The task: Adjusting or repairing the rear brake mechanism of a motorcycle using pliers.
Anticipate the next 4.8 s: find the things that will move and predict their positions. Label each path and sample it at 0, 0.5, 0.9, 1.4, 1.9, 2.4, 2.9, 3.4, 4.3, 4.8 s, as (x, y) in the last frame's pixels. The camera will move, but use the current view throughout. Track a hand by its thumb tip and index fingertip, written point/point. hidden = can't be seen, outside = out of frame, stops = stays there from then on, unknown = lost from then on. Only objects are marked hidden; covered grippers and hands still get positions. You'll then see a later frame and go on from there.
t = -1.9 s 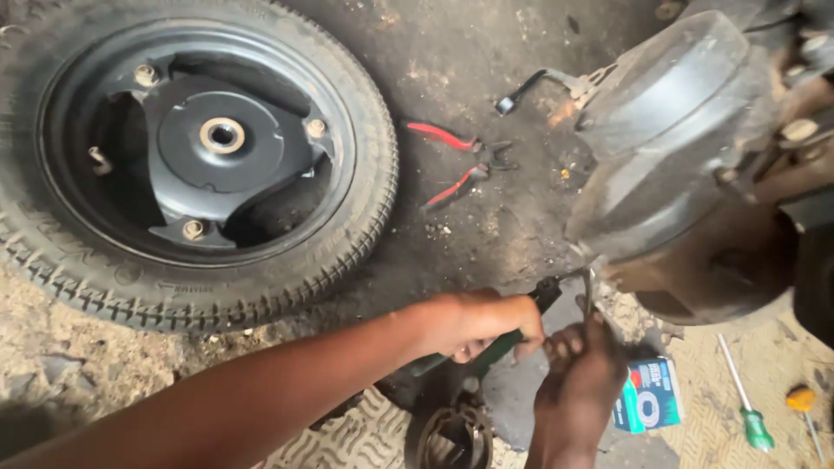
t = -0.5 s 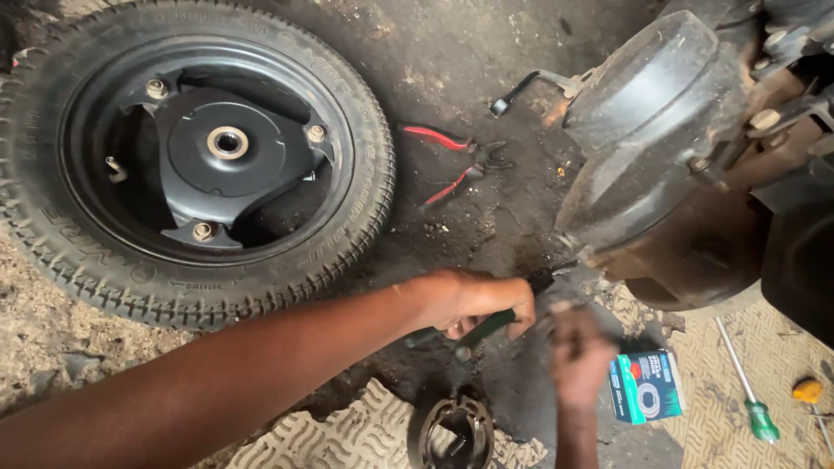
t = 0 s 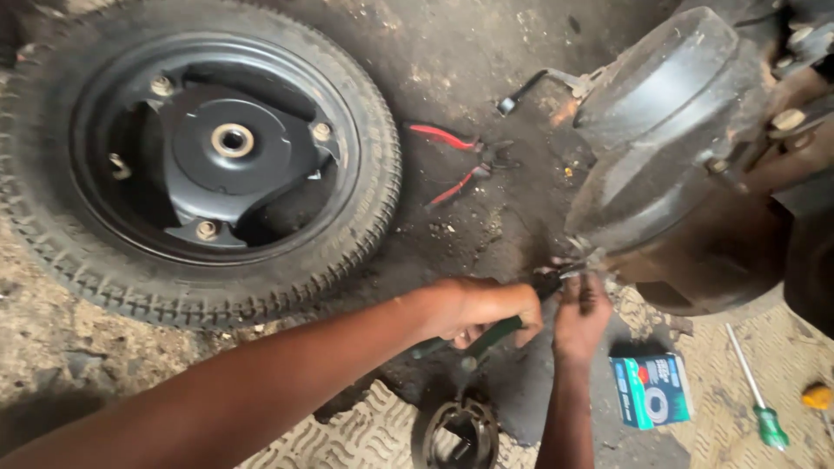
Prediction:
green-handled pliers: (503, 326) (506, 329) (504, 325) (514, 325) (531, 345) (528, 339) (520, 341) (519, 359) (525, 343) (524, 347)
small open-ended wrench: hidden hidden (569, 260) (602, 292) hidden hidden hidden hidden (573, 312) hidden
left hand: (532, 328)/(510, 336) (527, 339)/(506, 328) (531, 330)/(506, 332) (541, 328)/(515, 332) (555, 348)/(530, 350) (557, 340)/(536, 349) (536, 346)/(510, 339) (546, 354)/(522, 361) (544, 360)/(522, 348) (543, 359)/(520, 353)
right hand: (572, 273)/(564, 263) (573, 267)/(564, 255) (578, 275)/(578, 264) (603, 308)/(603, 292) (582, 283)/(578, 285) (577, 265)/(581, 257) (593, 313)/(597, 315) (561, 339)/(574, 304) (608, 326)/(592, 320) (565, 318)/(571, 313)

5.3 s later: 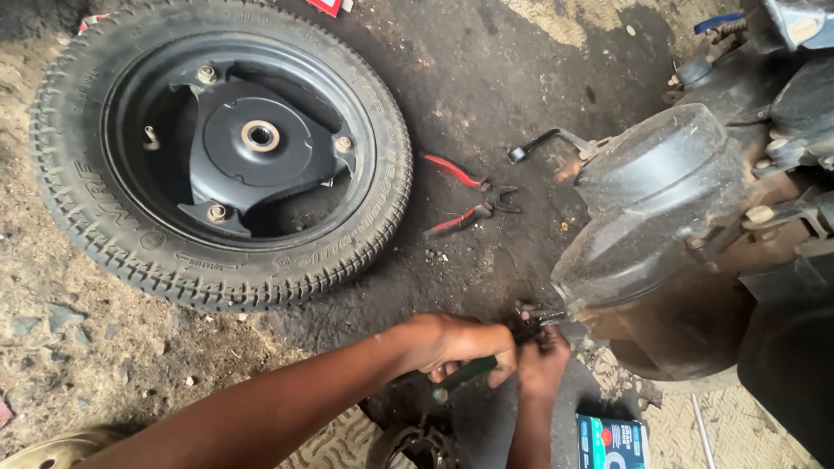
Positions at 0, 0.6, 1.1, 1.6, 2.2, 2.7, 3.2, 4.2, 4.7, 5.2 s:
green-handled pliers: (485, 361) (486, 361) (484, 356) (479, 358) (484, 356) (480, 348) (480, 349) (481, 347) (487, 347) (489, 345)
small open-ended wrench: hidden (588, 341) (577, 343) (545, 366) (507, 394) stops
left hand: (501, 376)/(483, 368) (502, 377)/(479, 364) (500, 372)/(477, 362) (498, 370)/(475, 362) (498, 360)/(474, 356) (498, 364)/(475, 358) (495, 365)/(472, 352) stops
right hand: (525, 324)/(526, 313) (604, 381)/(603, 353) (570, 375)/(572, 356) (565, 412)/(565, 399) (591, 324)/(574, 318) (579, 303)/(568, 292) (579, 302)/(587, 291) (570, 305)/(555, 289) (582, 304)/(560, 281) (578, 296)/(567, 286)

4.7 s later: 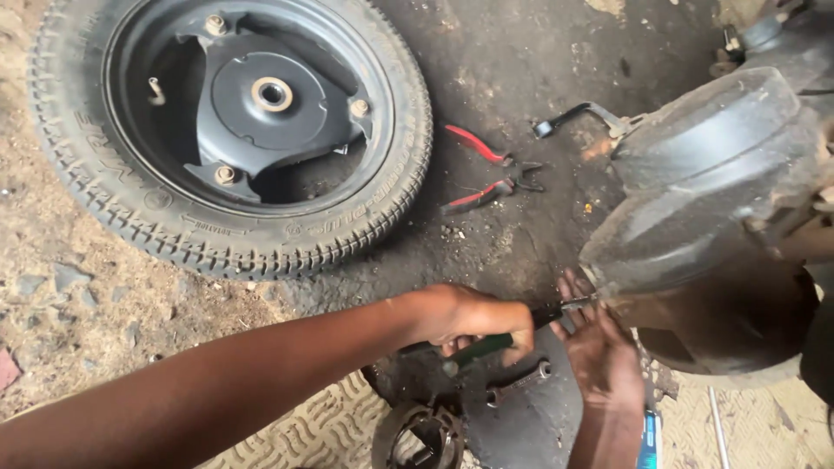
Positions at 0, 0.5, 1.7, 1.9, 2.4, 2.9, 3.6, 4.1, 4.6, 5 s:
green-handled pliers: (503, 339) (505, 337) (501, 347) (501, 344) (501, 339) (499, 337) (487, 327) (495, 317) stops
left hand: (517, 358)/(491, 345) (520, 358)/(493, 343) (512, 364)/(485, 346) (514, 362)/(493, 353) (518, 357)/(497, 362) (512, 352)/(490, 349) (471, 328)/(479, 355) (484, 319)/(483, 351) (492, 319)/(507, 347) (495, 320)/(508, 348)
right hand: (603, 299)/(580, 274) (597, 290)/(585, 279) (592, 297)/(590, 291) (597, 304)/(575, 282) (596, 300)/(596, 289) (603, 305)/(590, 283) (597, 298)/(595, 286) (597, 300)/(583, 284) (595, 294)/(579, 277) (597, 293)/(581, 275)

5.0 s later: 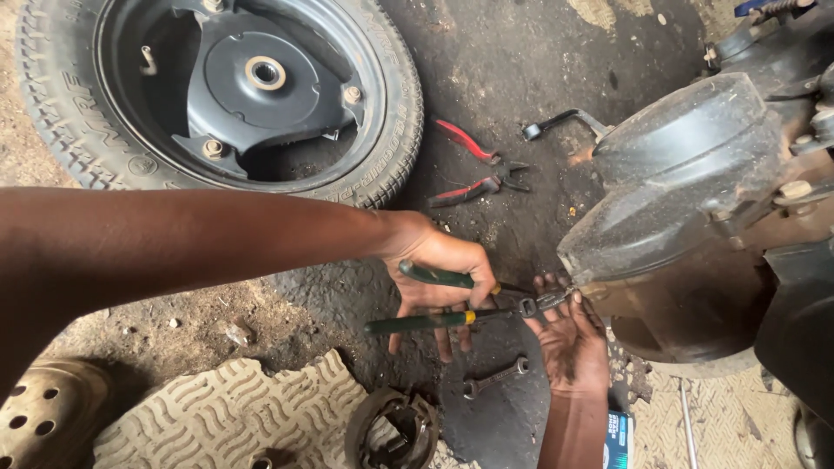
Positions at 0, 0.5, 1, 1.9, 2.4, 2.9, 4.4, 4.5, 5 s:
green-handled pliers: (478, 305) (477, 307) (478, 298) (477, 289) (474, 294) (470, 291) (474, 293) (475, 294) (474, 268)
left hand: (476, 305)/(488, 340) (477, 309)/(480, 344) (473, 299)/(488, 332) (470, 296)/(487, 323) (467, 299)/(483, 327) (461, 298)/(483, 326) (461, 297)/(487, 330) (461, 294)/(488, 331) (464, 270)/(479, 308)

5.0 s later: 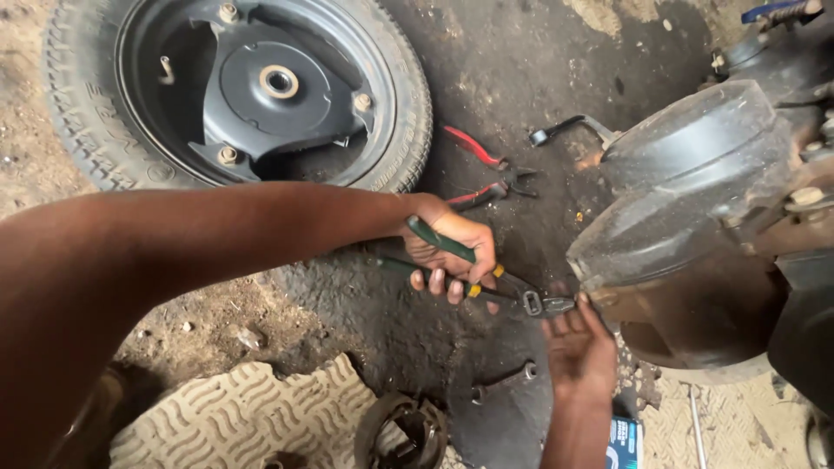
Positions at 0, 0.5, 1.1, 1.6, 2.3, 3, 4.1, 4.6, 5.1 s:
green-handled pliers: (485, 280) (481, 280) (485, 285) (483, 285) (479, 280) (478, 282) (479, 282) (478, 287) (478, 316)
left hand: (474, 282)/(490, 319) (470, 279)/(487, 318) (470, 283)/(493, 325) (470, 283)/(492, 323) (468, 280)/(491, 317) (465, 282)/(490, 318) (466, 284)/(486, 317) (464, 289)/(488, 323) (466, 325)/(496, 345)
right hand: (585, 300)/(582, 292) (582, 306)/(571, 294) (587, 312)/(576, 300) (588, 307)/(580, 298) (586, 296)/(572, 282) (578, 299)/(577, 292) (579, 299)/(569, 295) (587, 302)/(573, 291) (579, 301)/(569, 282)

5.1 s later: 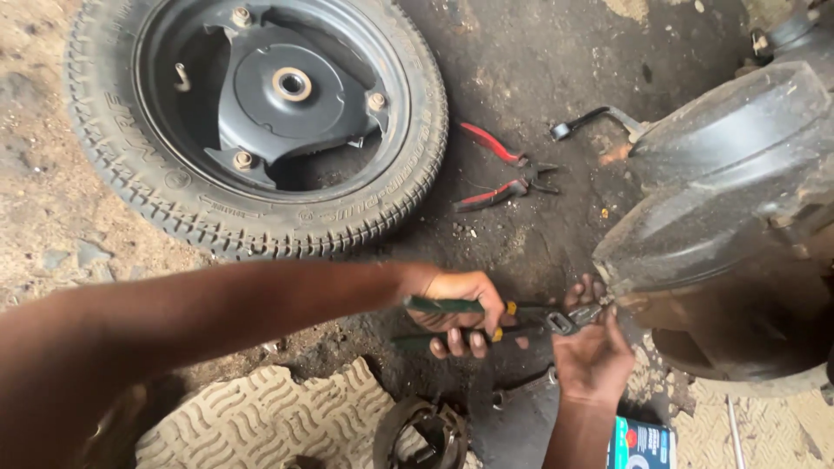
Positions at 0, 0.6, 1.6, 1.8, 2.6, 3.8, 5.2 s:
green-handled pliers: (503, 322) (504, 322) (506, 383) (524, 372) (539, 370) (533, 370) (506, 370)
left hand: (490, 332)/(522, 353) (495, 334)/(524, 352) (465, 446)/(498, 394) (480, 454)/(524, 409) (507, 452)/(536, 381) (493, 456)/(536, 394) (485, 439)/(473, 403)
right hand: (612, 306)/(600, 285) (608, 299)/(606, 294) (514, 356)/(494, 348) (523, 351)/(493, 344) (535, 348)/(521, 330) (532, 350)/(523, 331) (528, 348)/(534, 325)

